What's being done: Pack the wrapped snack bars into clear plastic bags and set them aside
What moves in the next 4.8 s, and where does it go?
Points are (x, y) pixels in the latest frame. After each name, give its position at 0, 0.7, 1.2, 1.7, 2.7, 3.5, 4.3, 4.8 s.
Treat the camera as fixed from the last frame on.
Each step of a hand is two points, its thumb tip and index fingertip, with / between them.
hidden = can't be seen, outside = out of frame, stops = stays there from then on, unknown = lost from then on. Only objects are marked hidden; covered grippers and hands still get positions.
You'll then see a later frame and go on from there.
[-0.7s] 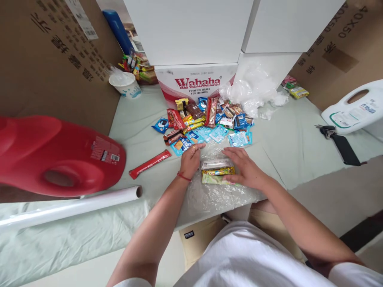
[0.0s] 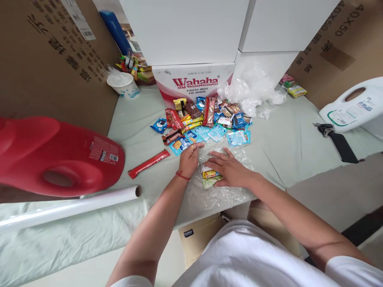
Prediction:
bunch of wrapped snack bars: (213, 175) (219, 173) (219, 173) (219, 173) (213, 176) (216, 171) (219, 167) (212, 167)
clear plastic wrap sheet: (219, 182) (223, 175) (224, 172) (223, 171) (219, 168) (220, 165) (216, 163) (213, 160)
left hand: (198, 148)/(204, 146) (199, 152)/(204, 154) (199, 153)/(205, 154) (199, 153)/(204, 153) (211, 195)/(209, 158) (191, 172)/(192, 174) (183, 165)/(186, 168) (175, 167)/(175, 167)
right hand: (214, 185)/(204, 165) (232, 201)/(226, 201) (222, 213)/(219, 193) (220, 192)/(218, 193) (213, 182)/(210, 184) (220, 186)/(215, 174) (237, 153)/(236, 154) (203, 176)/(198, 164)

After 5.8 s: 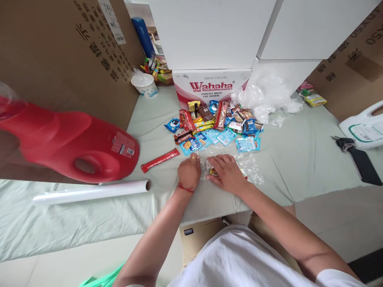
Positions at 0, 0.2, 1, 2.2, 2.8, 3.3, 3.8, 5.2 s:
bunch of wrapped snack bars: (223, 170) (220, 168) (220, 171) (223, 170) (229, 171) (221, 173) (220, 172) (231, 171)
left hand: (197, 157)/(196, 160) (197, 157)/(195, 159) (197, 157)/(194, 159) (219, 178)/(224, 168) (217, 172)/(223, 166) (211, 175)/(215, 176) unknown
right hand: (207, 176)/(205, 158) (205, 171)/(207, 154) (205, 177)/(202, 159) (229, 163)/(221, 157) (221, 145)/(221, 145) (224, 177)/(215, 171) (223, 185)/(212, 176) (248, 169)/(249, 172)

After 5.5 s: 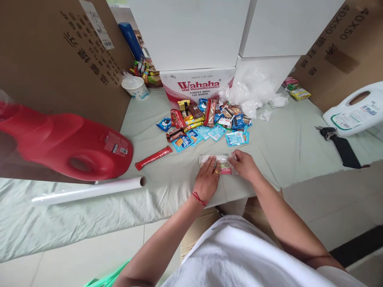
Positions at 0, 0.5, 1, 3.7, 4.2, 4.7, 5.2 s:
bunch of wrapped snack bars: (219, 165) (214, 165) (215, 163) (299, 97) stops
clear plastic wrap sheet: (218, 163) (213, 162) (214, 161) (299, 97) stops
clear plastic wrap sheet: (264, 114) (264, 114) (264, 114) (264, 114) (262, 128) (229, 147) (233, 144)
left hand: (216, 173)/(220, 163) (219, 177)/(220, 160) (213, 168)/(219, 161) (251, 168)/(252, 171) (253, 155)/(253, 159) (225, 143)/(221, 146) (228, 145)/(225, 146)
right hand: (227, 159)/(229, 162) (213, 176)/(208, 166) (248, 171)/(243, 175) unknown

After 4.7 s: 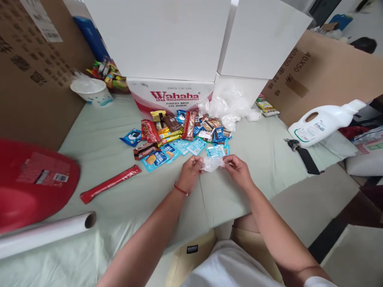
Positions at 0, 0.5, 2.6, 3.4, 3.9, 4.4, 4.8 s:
clear plastic wrap sheet: (212, 163) (215, 160) (208, 167) (206, 174) (204, 165) (204, 163) (207, 154)
left hand: (208, 159)/(204, 162) (211, 161)/(207, 162) (198, 153)/(197, 155) (206, 159)/(205, 163) (195, 147)/(195, 154) (192, 146)/(191, 153) (196, 151)/(193, 157)
right hand: (225, 165)/(225, 165) (223, 160)/(224, 154) (221, 160)/(229, 146) (216, 165)/(211, 164) (230, 167)/(230, 163) (222, 162)/(222, 162) (222, 152)/(225, 148)

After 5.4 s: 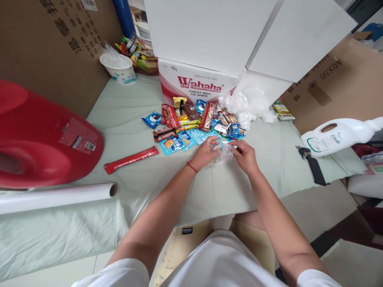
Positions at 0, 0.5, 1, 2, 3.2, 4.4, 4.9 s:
clear plastic wrap sheet: (222, 153) (222, 153) (224, 151) (228, 155) (229, 158) (228, 162) (227, 162)
left hand: (221, 153)/(220, 142) (220, 145)/(218, 148) (222, 147)/(218, 148) (220, 145)/(218, 148) (217, 145)/(216, 147) (212, 147)/(209, 148) (208, 142)/(207, 145)
right hand: (230, 147)/(228, 146) (237, 150)/(236, 147) (235, 150)/(235, 150) (243, 158)/(243, 152) (255, 163)/(253, 162) (249, 170)/(251, 154) (244, 187)/(243, 186)

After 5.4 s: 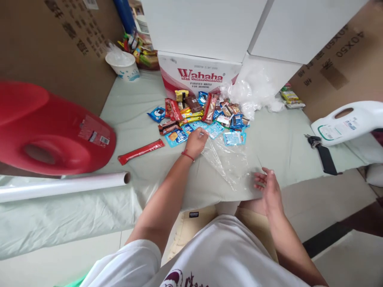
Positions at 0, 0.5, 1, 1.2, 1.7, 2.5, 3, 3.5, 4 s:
clear plastic wrap sheet: (230, 161) (229, 164) (234, 166) (232, 163) (224, 167) (217, 175) (211, 179) (218, 179) (223, 180)
left hand: (208, 133)/(206, 136) (208, 137)/(206, 139) (211, 146)/(209, 140) (211, 146)/(210, 141) (192, 148)/(190, 144) (197, 158)/(196, 148) (202, 158)/(200, 147) (204, 161)/(206, 150) (204, 159)/(205, 147)
right hand: (266, 173)/(260, 170) (253, 168)/(252, 164) (267, 164)/(266, 159) (231, 183)/(234, 169) (224, 196)/(217, 196) (244, 196)/(233, 197) (224, 171)/(218, 160) (229, 161)/(225, 150) (246, 142)/(244, 145)

